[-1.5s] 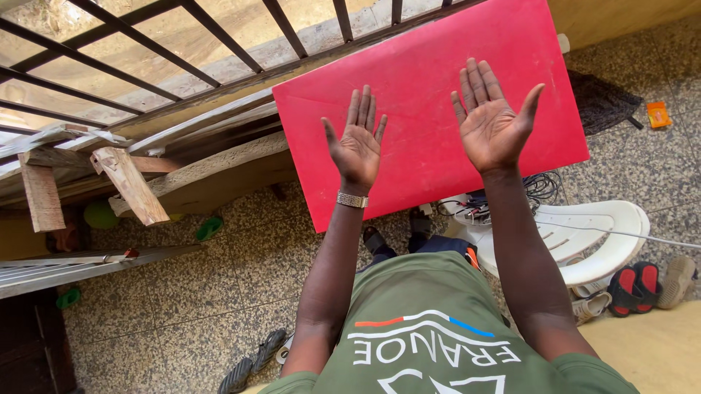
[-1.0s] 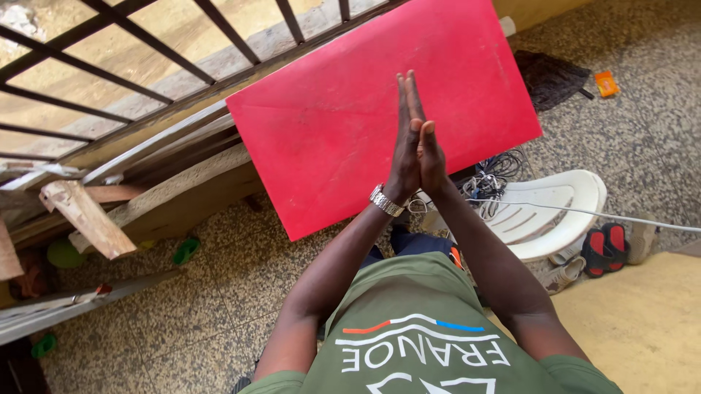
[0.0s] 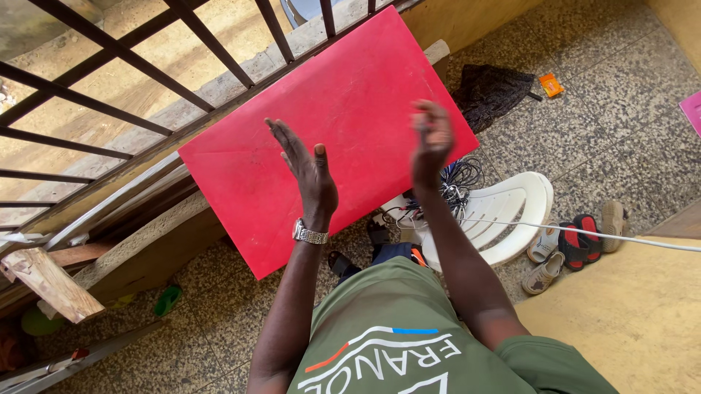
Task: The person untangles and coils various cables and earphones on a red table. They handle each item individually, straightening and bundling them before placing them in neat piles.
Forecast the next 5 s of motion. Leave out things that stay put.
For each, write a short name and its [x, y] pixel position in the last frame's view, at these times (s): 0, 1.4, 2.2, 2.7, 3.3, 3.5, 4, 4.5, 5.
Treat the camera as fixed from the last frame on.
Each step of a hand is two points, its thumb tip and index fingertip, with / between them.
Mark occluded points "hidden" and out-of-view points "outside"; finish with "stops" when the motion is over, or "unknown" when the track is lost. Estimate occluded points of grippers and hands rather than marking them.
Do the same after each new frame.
black and beige cable bundle with black plug: hidden hidden hidden [466, 198] [514, 145] [458, 103] [395, 95] stops
left hand: [321, 146]/[279, 120] [387, 149]/[383, 140] [357, 155]/[354, 149] [358, 163]/[358, 159] [353, 190]/[357, 190] [348, 202]/[352, 201] [332, 197]/[335, 194] [337, 125]/[356, 107] [352, 126]/[346, 102]
right hand: [423, 117]/[423, 106] [468, 198]/[471, 200] [465, 188]/[473, 189] [477, 196]/[485, 204] [499, 146]/[510, 144] [437, 97]/[451, 97] [386, 105]/[389, 86] [339, 132]/[345, 97] [368, 130]/[361, 109]

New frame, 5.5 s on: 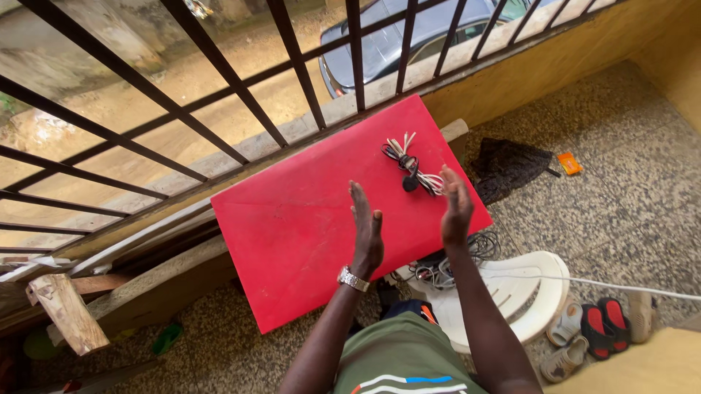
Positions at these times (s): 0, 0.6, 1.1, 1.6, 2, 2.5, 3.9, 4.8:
blue, white and black cable bundle: [440, 274] [440, 274] [440, 274] [481, 262] [486, 270] [439, 246] [354, 197] [349, 183]
left hand: [379, 210]/[357, 183] [410, 222]/[383, 194] [414, 236]/[402, 216] [424, 257]/[422, 246] [438, 263]/[440, 253] [437, 262]/[437, 255] [373, 225]/[347, 204] [368, 219]/[368, 209]
right hand: [456, 186]/[450, 170] [465, 256]/[481, 253] [469, 256]/[484, 257] [487, 255]/[494, 265] [508, 256]/[509, 272] [445, 223]/[445, 220] [354, 204]/[355, 194] [351, 182]/[368, 159]

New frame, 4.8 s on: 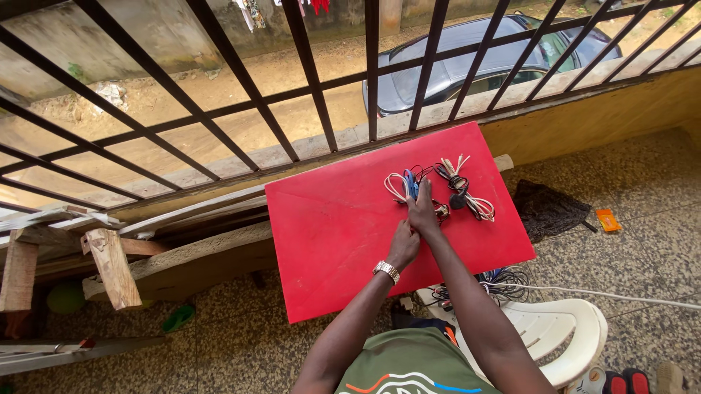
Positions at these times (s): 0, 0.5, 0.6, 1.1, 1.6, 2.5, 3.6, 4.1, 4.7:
blue, white and black cable bundle: [413, 190] [412, 202] [411, 199] [409, 198] [404, 202] [411, 206] stops
large black and grey cable bundle with white tie: [487, 291] [487, 291] [487, 291] [487, 291] [487, 291] [487, 291] [497, 318] [515, 320] [477, 253]
left hand: [417, 230]/[417, 220] [416, 222]/[418, 219] [414, 219]/[416, 218] [409, 209]/[411, 215] [396, 207]/[402, 221] [424, 263]/[416, 254] [436, 282]/[435, 282] [436, 281]/[438, 283] [434, 267]/[448, 265]
right hand: [405, 193]/[424, 175] [435, 209]/[436, 196] [429, 217]/[431, 203] [425, 217]/[431, 205] [433, 220]/[434, 207] [506, 287]/[505, 292] [507, 306]/[514, 308] [520, 306]/[522, 312] [462, 263]/[466, 261]

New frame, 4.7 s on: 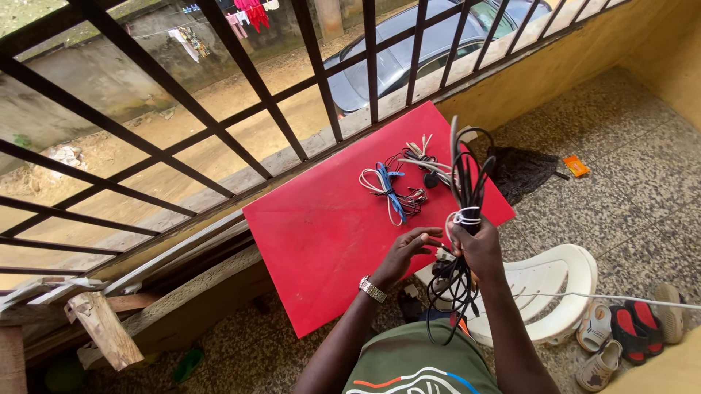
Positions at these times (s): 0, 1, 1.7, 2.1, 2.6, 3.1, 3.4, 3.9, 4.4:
large black and grey cable bundle with white tie: [466, 221] [334, 215] [289, 246] [286, 242] [281, 246] [288, 241] [286, 239] [283, 231] [281, 235]
left hand: [426, 237]/[439, 232] [331, 201]/[335, 208] [282, 233]/[266, 237] [279, 234]/[268, 237] [271, 237]/[263, 241] [294, 233]/[271, 229] [294, 232]/[272, 228] [281, 225]/[267, 230] [441, 262]/[441, 258]
right hand: [451, 226]/[454, 223] [340, 248]/[346, 242] [339, 240]/[342, 229] [333, 260]/[341, 257] [336, 241]/[340, 238] [352, 275]/[360, 276] [354, 296]/[357, 293] [405, 249]/[416, 259] [530, 235]/[528, 238]

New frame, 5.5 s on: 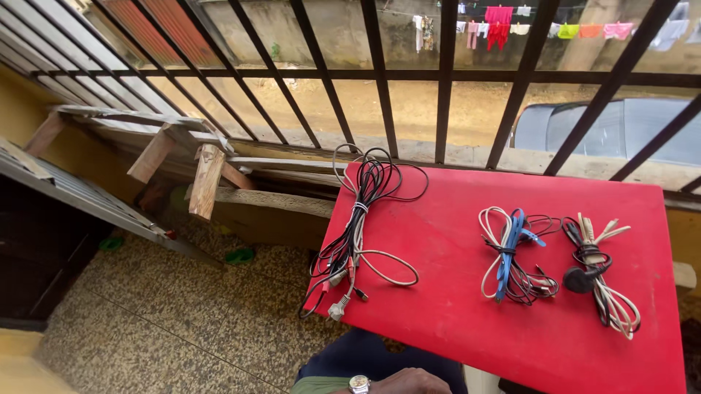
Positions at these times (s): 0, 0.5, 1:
left hand: outside [452, 382]/[458, 383] [453, 342]/[462, 352]
right hand: [549, 339]/[559, 348] outside outside

